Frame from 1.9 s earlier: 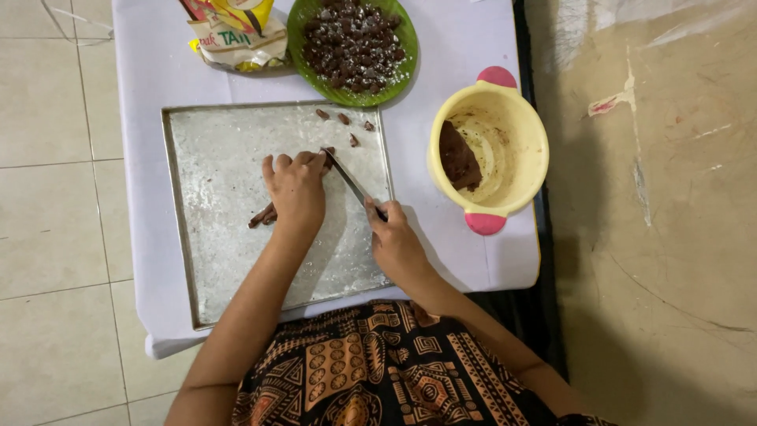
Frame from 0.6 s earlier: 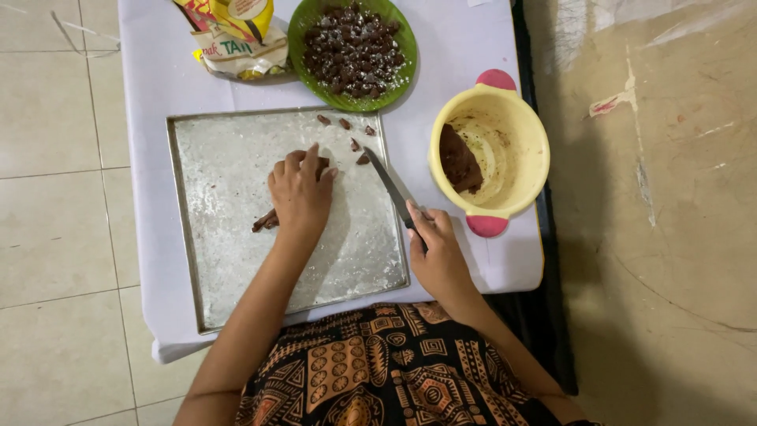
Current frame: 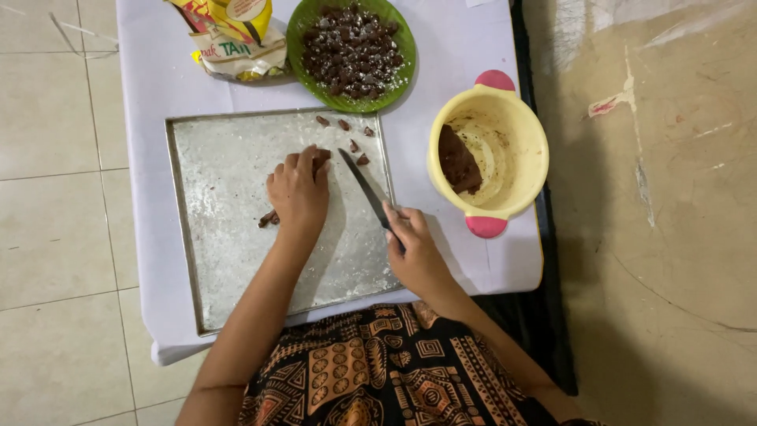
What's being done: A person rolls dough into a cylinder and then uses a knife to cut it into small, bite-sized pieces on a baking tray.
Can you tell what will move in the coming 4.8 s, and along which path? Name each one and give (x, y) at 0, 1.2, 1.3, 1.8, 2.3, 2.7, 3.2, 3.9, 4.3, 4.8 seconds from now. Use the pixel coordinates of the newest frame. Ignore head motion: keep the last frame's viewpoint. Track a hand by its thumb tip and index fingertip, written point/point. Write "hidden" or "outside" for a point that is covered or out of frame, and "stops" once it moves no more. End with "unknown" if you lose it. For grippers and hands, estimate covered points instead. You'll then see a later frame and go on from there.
black-handled knife: (370, 196) (359, 203) (364, 210) (371, 198) (370, 195) (355, 193) (354, 188) (394, 214) stops
small brown dough piece: hidden (331, 158) (326, 154) (326, 154) (324, 152) (324, 151) (324, 151) (329, 153) (299, 137) (281, 131)
left hand: (326, 167)/(313, 152) (324, 164)/(321, 155) (324, 165)/(321, 155) (309, 176)/(309, 157) (314, 181)/(307, 159) (317, 172)/(311, 166) (314, 175)/(312, 169) (331, 174)/(312, 159) (305, 146)/(300, 131) (277, 150)/(273, 125)
right hand: (389, 237)/(382, 202) (384, 252)/(370, 222) (388, 254)/(375, 221) (388, 230)/(382, 200) (386, 224)/(384, 198) (376, 227)/(367, 205) (382, 223)/(365, 202) (415, 244)/(407, 219) stops

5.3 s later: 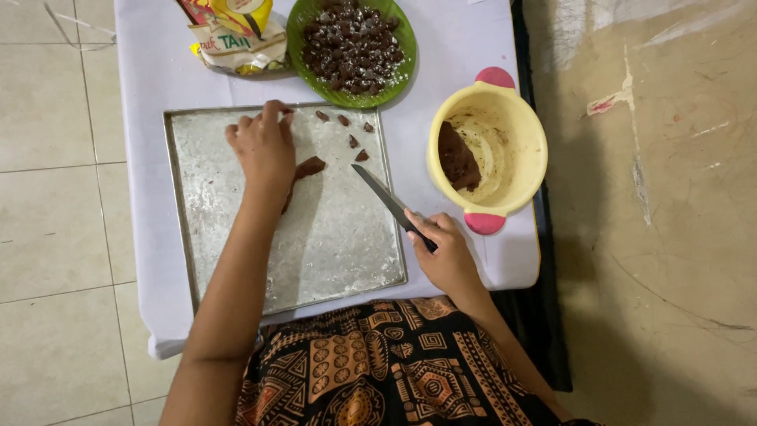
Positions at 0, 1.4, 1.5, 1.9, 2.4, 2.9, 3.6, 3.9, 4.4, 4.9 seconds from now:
black-handled knife: (393, 206) (394, 206) (394, 207) (388, 202) (353, 194) (351, 204) (348, 200) (366, 218) (384, 207) (383, 205)
small brown dough piece: (286, 111) (281, 113) (285, 112) (304, 114) stops
small brown dough piece: hidden hidden hidden hidden hidden hidden (318, 159) (321, 163) (323, 153) (325, 144)
left hand: (286, 120)/(285, 117) (269, 135)/(266, 122) (274, 133)/(278, 119) (305, 160)/(306, 144) (310, 169)/(307, 164) (311, 165)/(312, 173) (313, 168)/(314, 171) (313, 174)/(309, 163) (321, 172)/(327, 164) (324, 145)/(324, 132)
right hand: (413, 235)/(407, 209) (412, 236)/(408, 208) (412, 236)/(408, 208) (407, 234)/(402, 205) (378, 230)/(367, 204) (369, 239)/(360, 212) (370, 244)/(356, 212) (391, 255)/(378, 224) (400, 241)/(396, 213) (399, 238)/(396, 210)

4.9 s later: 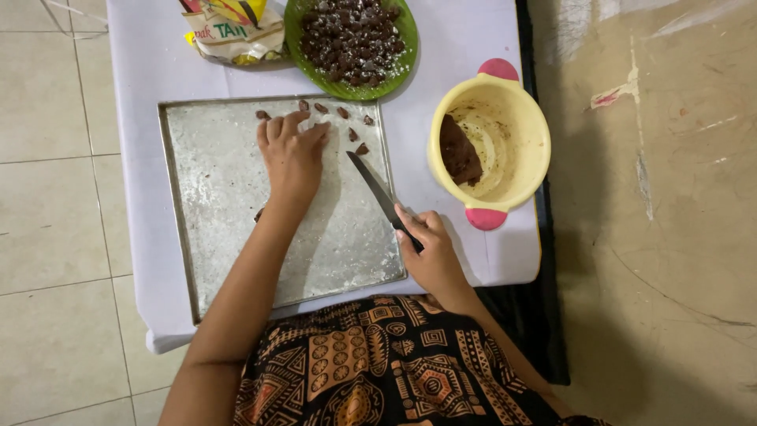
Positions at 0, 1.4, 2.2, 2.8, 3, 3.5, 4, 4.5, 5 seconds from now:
black-handled knife: (383, 200) (355, 186) (364, 194) (399, 210) (404, 212) (399, 210) (373, 197) (349, 209) (340, 199)
small brown dough piece: hidden (310, 158) (315, 162) (346, 172) (350, 172) (300, 127) stops
left hand: (322, 138)/(322, 125) (309, 166)/(304, 165) (305, 165)/(304, 163) (330, 179)/(338, 151) (341, 179)/(347, 170) (287, 145)/(283, 129) (308, 175)/(304, 167) (306, 168)/(309, 170) (307, 169)/(311, 171)
right hand: (399, 234)/(396, 205) (389, 213)/(373, 199) (392, 221)/(380, 215) (423, 238)/(414, 215) (430, 241)/(419, 218) (423, 239)/(418, 217) (393, 231)/(385, 203) (367, 243)/(359, 213) (362, 243)/(348, 212)

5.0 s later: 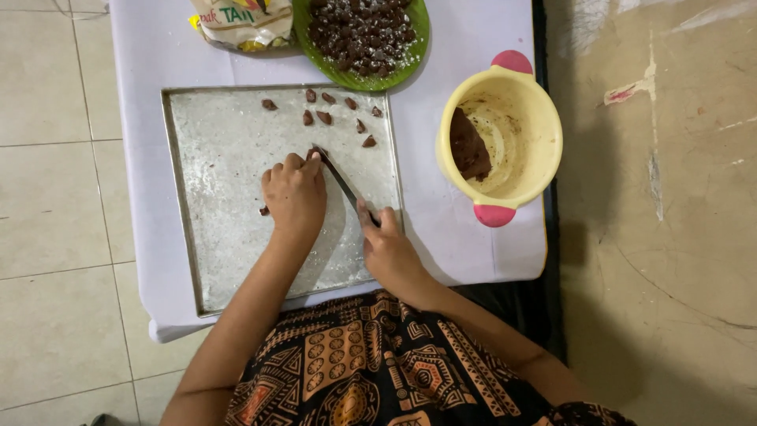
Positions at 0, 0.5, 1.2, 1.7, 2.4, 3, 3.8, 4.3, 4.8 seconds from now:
black-handled knife: (349, 193) (370, 214) (395, 199) (394, 197) (383, 199) (385, 193) (368, 191) (366, 186) (376, 194)
small brown dough piece: (322, 153) (323, 155) (300, 136) (282, 122) stops
left hand: (315, 161)/(318, 163) (316, 167)/(313, 157) (325, 163)/(326, 157) (288, 128)/(282, 109) (319, 170)/(315, 161) (329, 158)/(327, 151) (322, 160)/(320, 152) (320, 164)/(318, 155) (316, 170)/(318, 157)
right hand: (370, 239)/(356, 207) (395, 255)/(383, 222) (412, 235)/(409, 205) (410, 234)/(408, 204) (406, 233)/(395, 205) (405, 229)/(399, 201) (391, 224)/(378, 202) (394, 226)/(375, 202) (405, 228)/(390, 205)

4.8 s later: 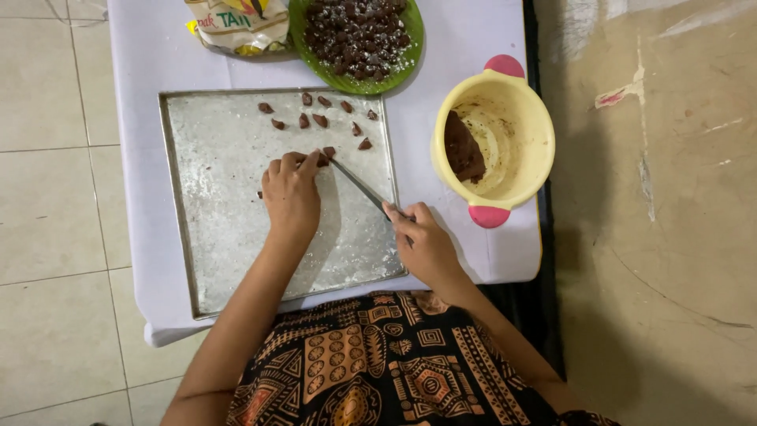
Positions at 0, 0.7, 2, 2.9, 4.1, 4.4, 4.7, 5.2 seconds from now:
black-handled knife: (371, 194) (375, 186) (352, 189) (399, 199) (377, 196) stops
long roll of brown dough: (292, 179) (296, 170) (301, 182) (306, 185) (306, 172) stops
small brown dough piece: (329, 151) (334, 138) stops
small brown dough piece: hidden hidden (322, 155) (332, 165) (289, 128) stops
left hand: (312, 171)/(313, 158) (312, 154)/(314, 143) (316, 169)/(313, 157) (325, 171)/(324, 163) stops
right hand: (400, 227)/(385, 205) (393, 223)/(387, 195) (377, 233)/(361, 203) (417, 236)/(411, 206) (398, 230)/(390, 205) (398, 229)/(387, 206) (399, 226)/(386, 206) (405, 234)/(388, 210)

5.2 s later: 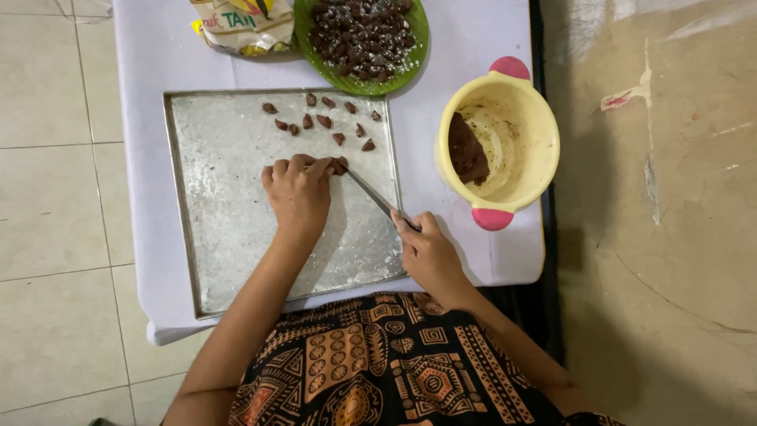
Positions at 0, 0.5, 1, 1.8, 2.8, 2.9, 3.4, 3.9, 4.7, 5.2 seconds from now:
black-handled knife: (381, 201) (379, 205) (385, 197) (401, 193) (397, 192) (398, 192) (385, 195) (367, 206) (378, 216) (373, 207)
long roll of brown dough: (309, 176) (307, 182) (295, 191) (335, 203) (330, 196) (321, 180) (315, 175) (311, 177) (310, 179) (305, 178)
small brown dough piece: (342, 163) (341, 164) (325, 164) (326, 164) (231, 110) stops
left hand: (327, 171)/(326, 165) (326, 185)/(320, 174) (314, 177)/(307, 174) (327, 172)/(321, 160) (346, 207)/(346, 191) (335, 190)/(333, 175) (330, 182)/(307, 153) (323, 164)/(325, 168) (323, 166)/(323, 166) (314, 183)/(314, 160)
right hand: (409, 237)/(392, 212) (404, 238)/(392, 215) (406, 232)/(399, 207) (419, 228)/(416, 200) (415, 226)/(413, 198) (413, 226)/(412, 199) (400, 232)/(398, 203) (383, 241)/(375, 215) (405, 256)/(389, 228) (396, 244)/(384, 217)

